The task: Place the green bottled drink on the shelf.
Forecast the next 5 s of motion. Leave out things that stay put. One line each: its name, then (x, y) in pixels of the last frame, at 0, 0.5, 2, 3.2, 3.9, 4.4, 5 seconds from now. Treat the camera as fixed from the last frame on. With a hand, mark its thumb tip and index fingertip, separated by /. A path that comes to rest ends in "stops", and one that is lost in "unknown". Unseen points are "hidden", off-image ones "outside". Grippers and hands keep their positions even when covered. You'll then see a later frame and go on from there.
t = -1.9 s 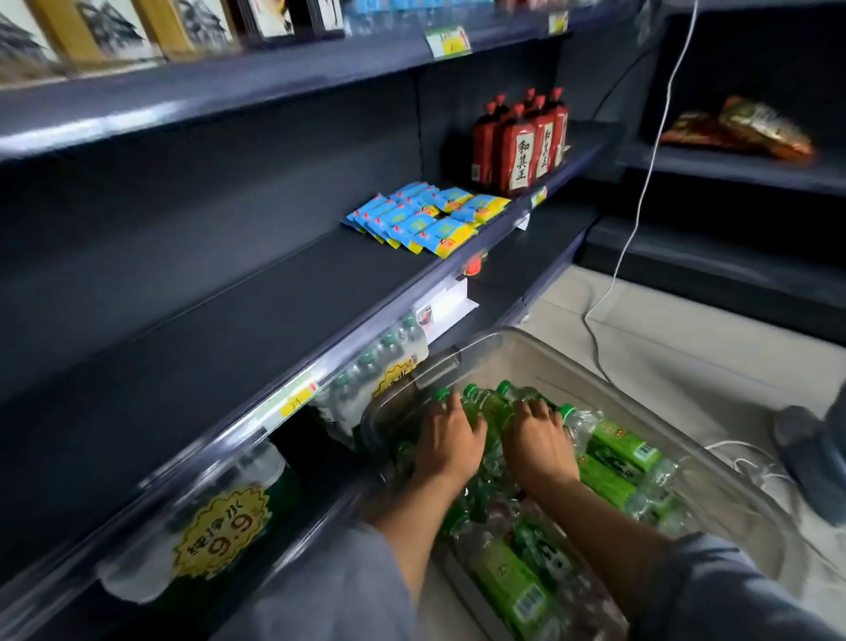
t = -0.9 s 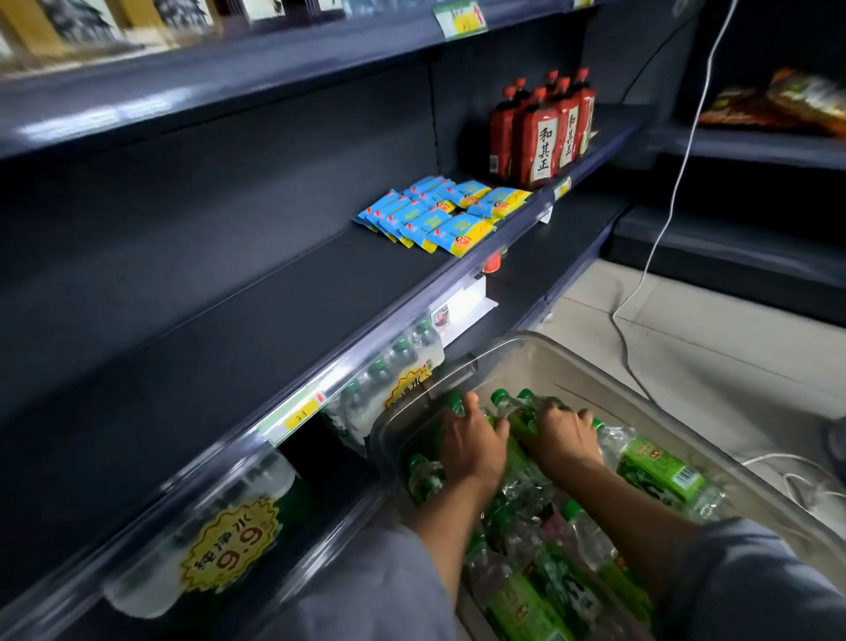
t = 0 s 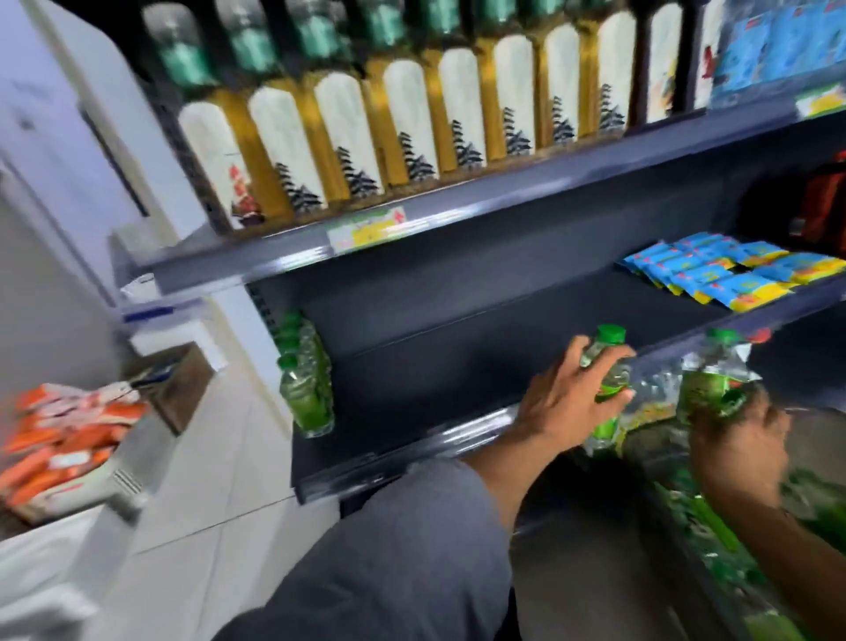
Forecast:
green-label bottle with green cap: (604, 390) (401, 370) (337, 362) (302, 327) (302, 327) (302, 327) hidden
green-label bottle with green cap: (714, 383) (496, 357) (350, 371) (329, 361) (324, 349) stops
left hand: (630, 394)/(627, 354) (421, 364)/(415, 339) (329, 327)/(330, 319) (266, 371)/(256, 353) (267, 423)/(270, 413) (265, 455)/(269, 451) (510, 449)/(506, 444)
right hand: (699, 414)/(757, 392) (494, 381)/(525, 354) (352, 401)/(367, 374) (344, 380)/(344, 342) (345, 367)/(355, 335) (455, 366)/(449, 365) (671, 458)/(664, 445)

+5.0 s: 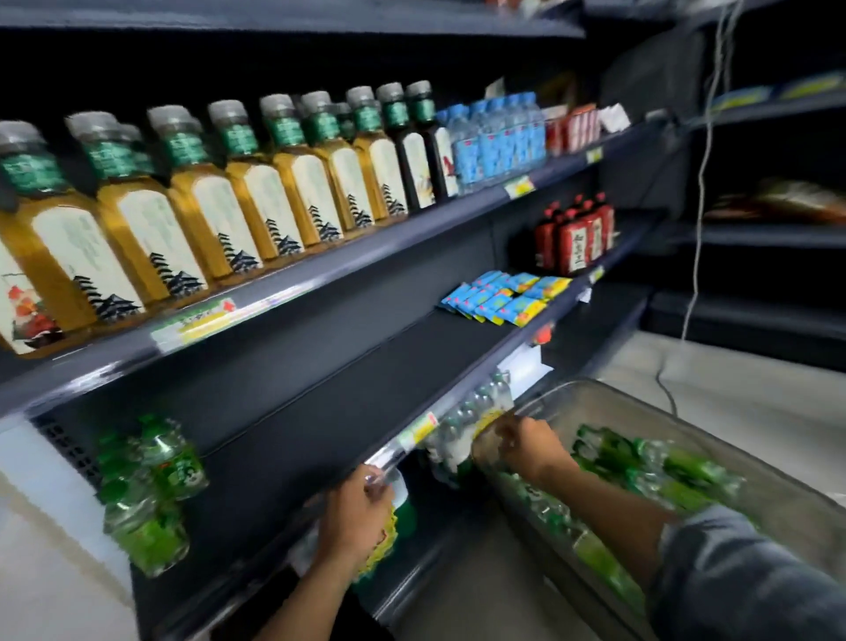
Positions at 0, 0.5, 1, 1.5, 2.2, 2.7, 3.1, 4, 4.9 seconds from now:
green-label bottle with green cap: hidden hidden (686, 504) (682, 507) (682, 478) (544, 406) (364, 422) (195, 471) (165, 457)
green-label bottle with green cap: hidden (691, 468) (694, 460) (695, 462) (703, 445) (593, 390) (422, 407) (241, 465) (184, 488)
left hand: (389, 489)/(385, 485) (597, 453)/(591, 448) (661, 481)/(644, 467) (662, 481)/(651, 478) (670, 447)/(668, 434) (542, 379)/(527, 363) (374, 389)/(365, 372) (199, 439)/(192, 422) (182, 436)/(176, 427)
right hand: (505, 448)/(500, 440) (670, 465)/(660, 447) (704, 473)/(706, 453) (699, 478)/(708, 468) (711, 467)/(728, 440) (580, 424)/(607, 390) (414, 435)/(434, 407) (238, 496)/(255, 439) (176, 523)/(198, 473)

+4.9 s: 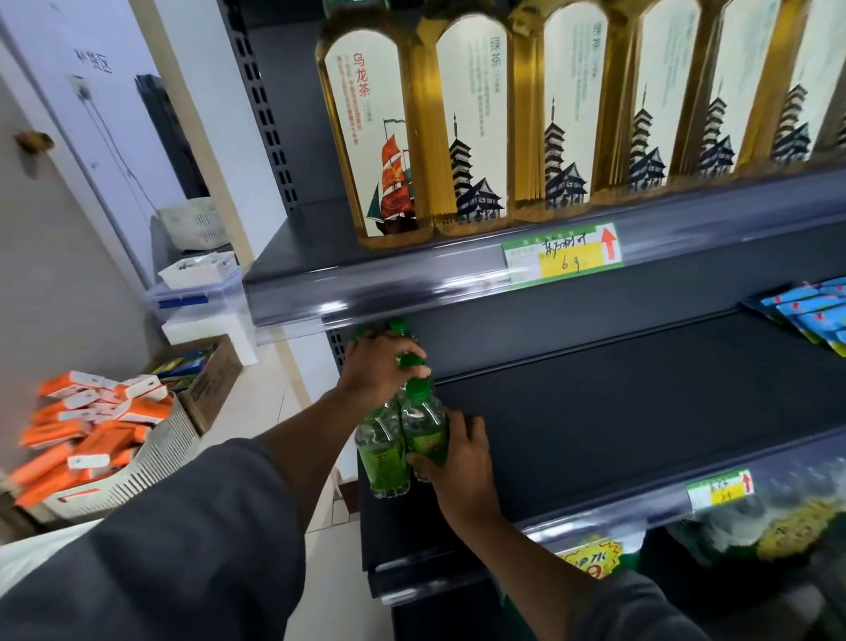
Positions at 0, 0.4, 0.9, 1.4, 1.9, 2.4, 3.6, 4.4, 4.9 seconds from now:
left hand: (431, 367)/(424, 354) (392, 339)/(400, 335) (367, 385)/(364, 368) (422, 391)/(422, 384) outside outside outside outside outside
right hand: (407, 458)/(435, 413) (404, 479)/(452, 409) (393, 470)/(449, 429) (457, 469)/(481, 431) outside outside outside outside outside

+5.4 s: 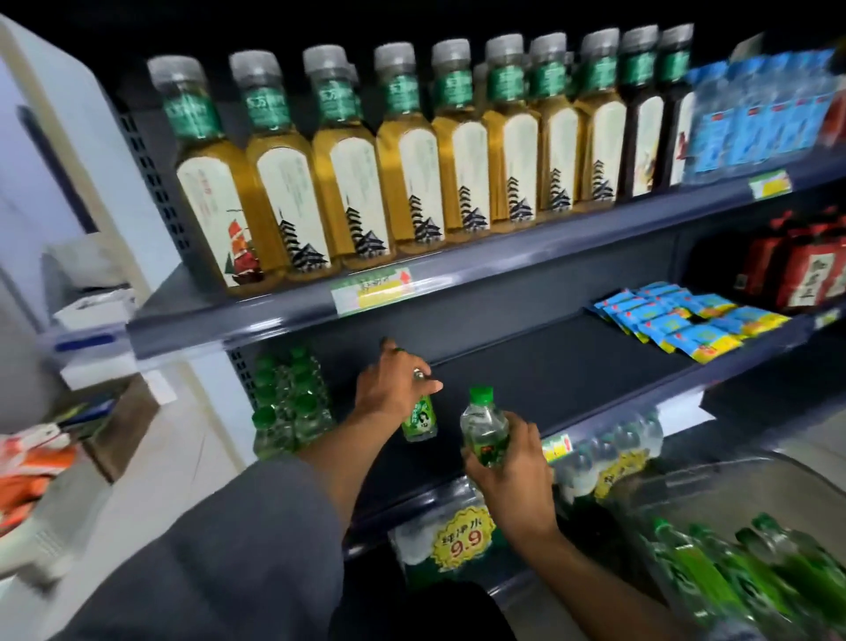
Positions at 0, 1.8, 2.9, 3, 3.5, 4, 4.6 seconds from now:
green-label bottle with green cap: (485, 431) (340, 382) stops
left hand: (442, 386)/(429, 374) (336, 331)/(339, 337) (524, 393)/(527, 384) (574, 412)/(577, 402) (753, 491)/(751, 477) (709, 562)/(704, 545) (684, 559)/(663, 535)
right hand: (465, 451)/(495, 416) (349, 408)/(353, 379) (619, 449)/(619, 428) (662, 471)/(661, 448) (797, 528)/(807, 500) (742, 589)/(755, 577) (710, 590)/(715, 580)

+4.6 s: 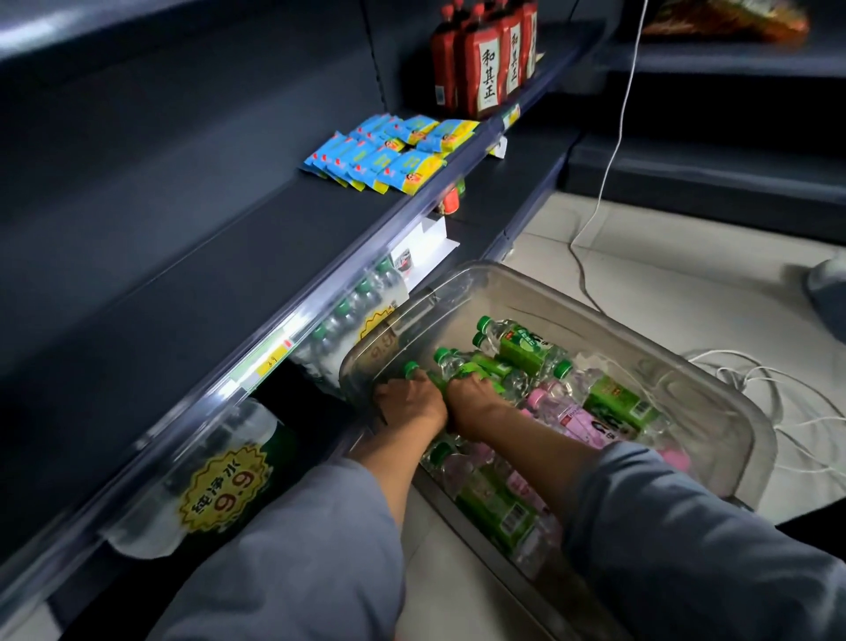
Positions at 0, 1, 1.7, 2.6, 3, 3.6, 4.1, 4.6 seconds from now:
green-label bottle with green cap: (397, 412) (404, 402) (403, 355) (37, 406) outside outside outside hidden
green-label bottle with green cap: (439, 391) (458, 399) (456, 328) (65, 376) outside outside outside outside
left hand: (423, 394)/(409, 379) (438, 396)/(426, 387) (442, 346)/(439, 314) (41, 361)/outside outside outside outside outside
right hand: (446, 409)/(452, 397) (449, 426)/(461, 408) (444, 369)/(465, 330) (99, 399)/(129, 337) outside/(9, 422) outside outside outside

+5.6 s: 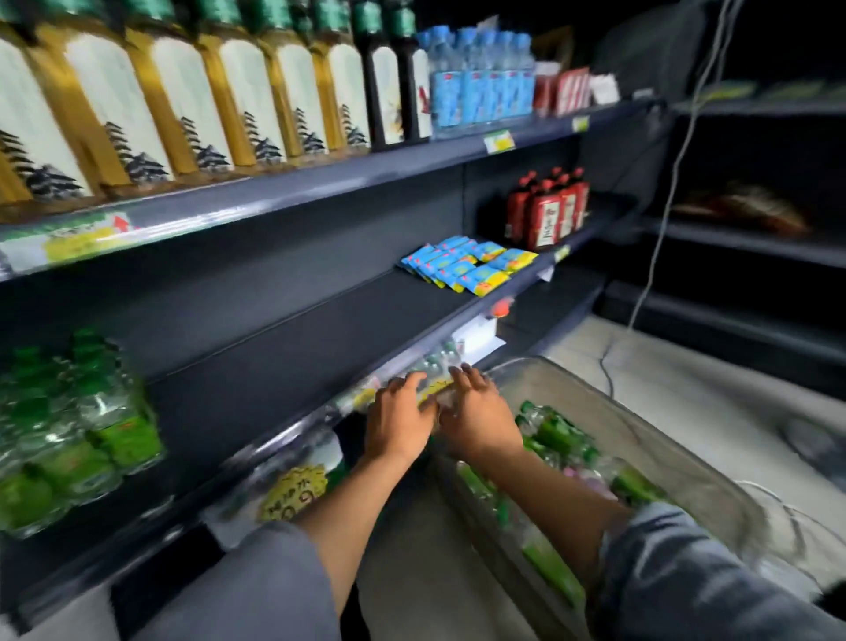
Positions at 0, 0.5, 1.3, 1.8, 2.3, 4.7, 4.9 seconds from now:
green-label bottle with green cap: hidden (537, 460) (520, 449) (511, 392) (331, 346) hidden (129, 327)
green-label bottle with green cap: (558, 432) (558, 432) (552, 425) (544, 376) (379, 343) (152, 363) (155, 362)
left hand: (434, 399)/(426, 375) (535, 431)/(529, 403) (522, 443)/(510, 423) (523, 389)/(517, 364) (349, 347)/(347, 324) unknown
right hand: (441, 407)/(455, 364) (552, 441)/(563, 403) (544, 432)/(561, 413) (530, 385)/(560, 365) (369, 362)/(399, 339) (167, 395)/(197, 345) (207, 384)/(219, 347)

